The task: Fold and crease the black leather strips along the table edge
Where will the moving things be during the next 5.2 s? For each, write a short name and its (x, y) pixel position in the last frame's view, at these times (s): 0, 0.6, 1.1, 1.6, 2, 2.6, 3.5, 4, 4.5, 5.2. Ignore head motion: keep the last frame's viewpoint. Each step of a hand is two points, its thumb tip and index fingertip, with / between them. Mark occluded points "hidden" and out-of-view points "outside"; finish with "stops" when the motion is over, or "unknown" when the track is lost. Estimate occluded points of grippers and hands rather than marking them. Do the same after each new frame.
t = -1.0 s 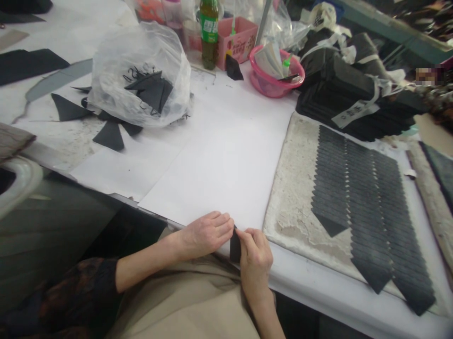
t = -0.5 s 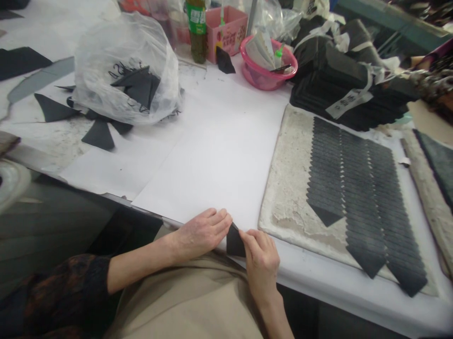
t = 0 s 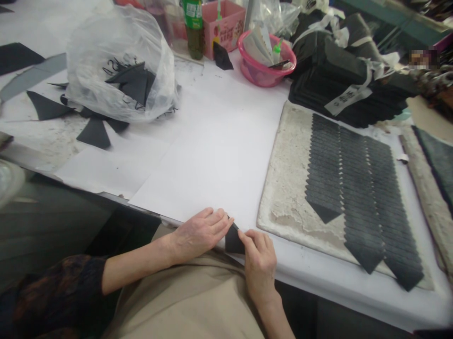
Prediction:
black triangular leather piece: (233, 239) (230, 229) (231, 229) (233, 229) (232, 228) (232, 228) (233, 226) (231, 225) stops
left hand: (223, 230)/(233, 222) (219, 222)/(232, 215) (225, 228)/(236, 222) (230, 232)/(240, 227) (235, 238)/(245, 231) (239, 242)/(248, 236) (242, 246)/(252, 241) stops
right hand: (244, 239)/(238, 232) (243, 234)/(238, 229) (252, 243)/(244, 234) (254, 247)/(247, 240) (257, 249)/(248, 241) (257, 249)/(252, 247) (263, 254)/(262, 250) (260, 252)/(254, 247) stops

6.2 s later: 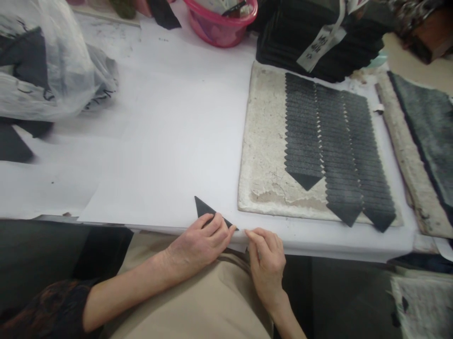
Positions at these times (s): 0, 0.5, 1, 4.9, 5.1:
black triangular leather piece: (211, 215) (208, 213) (211, 219) (7, 108) hidden
left hand: (222, 237)/(236, 228) (222, 236)/(231, 226) (206, 224)/(216, 214) (2, 102)/(18, 129) outside
right hand: (254, 239)/(245, 234) (236, 229)/(235, 229) (234, 224)/(233, 228) unknown

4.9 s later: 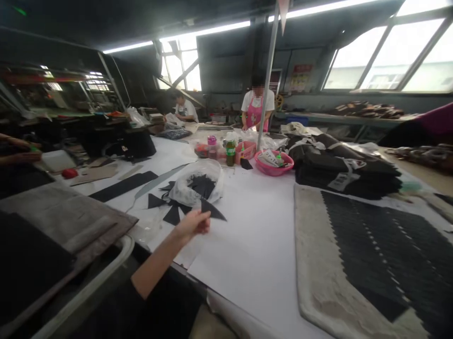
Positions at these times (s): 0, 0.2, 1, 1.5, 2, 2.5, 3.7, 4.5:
black triangular leather piece: (211, 210) hidden hidden hidden hidden hidden (211, 187) (211, 187)
black triangular leather piece: (386, 305) (386, 305) (376, 302) (378, 299) outside (284, 332) (281, 333) (282, 336)
left hand: (213, 209)/(207, 216) (206, 183)/(205, 189) unknown

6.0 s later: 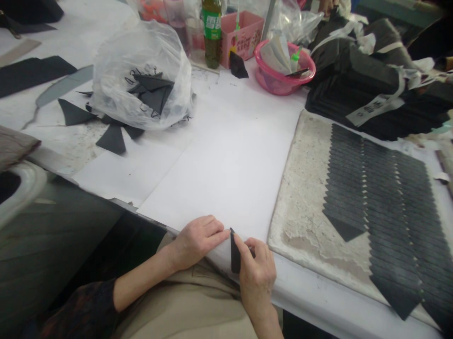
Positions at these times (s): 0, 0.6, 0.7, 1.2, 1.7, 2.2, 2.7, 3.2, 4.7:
left hand: (223, 237)/(229, 235) (224, 237)/(230, 234) (224, 237)/(230, 234) (225, 234)/(230, 232) (225, 236)/(233, 232) (226, 237)/(231, 233) (224, 234)/(230, 230) (223, 234)/(229, 230) (224, 246)/(238, 237)
right hand: (243, 248)/(236, 235) (243, 247)/(240, 234) (243, 247)/(238, 236) (244, 248)/(236, 236) (244, 249)/(236, 237) (244, 249)/(235, 236) (240, 243)/(233, 231) (242, 246)/(237, 239) (255, 264)/(247, 251)

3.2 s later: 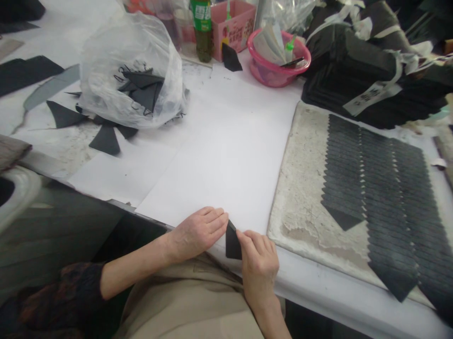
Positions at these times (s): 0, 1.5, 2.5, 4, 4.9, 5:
left hand: (222, 229)/(228, 225) (224, 241)/(238, 232) (235, 252)/(247, 244) (242, 257)/(257, 253) (247, 262)/(260, 256) (247, 263)/(260, 257)
right hand: (242, 240)/(236, 233) (255, 256)/(247, 245) (262, 265)/(254, 252) (267, 270)/(261, 261) (269, 272)/(262, 264) (269, 271)/(262, 265)

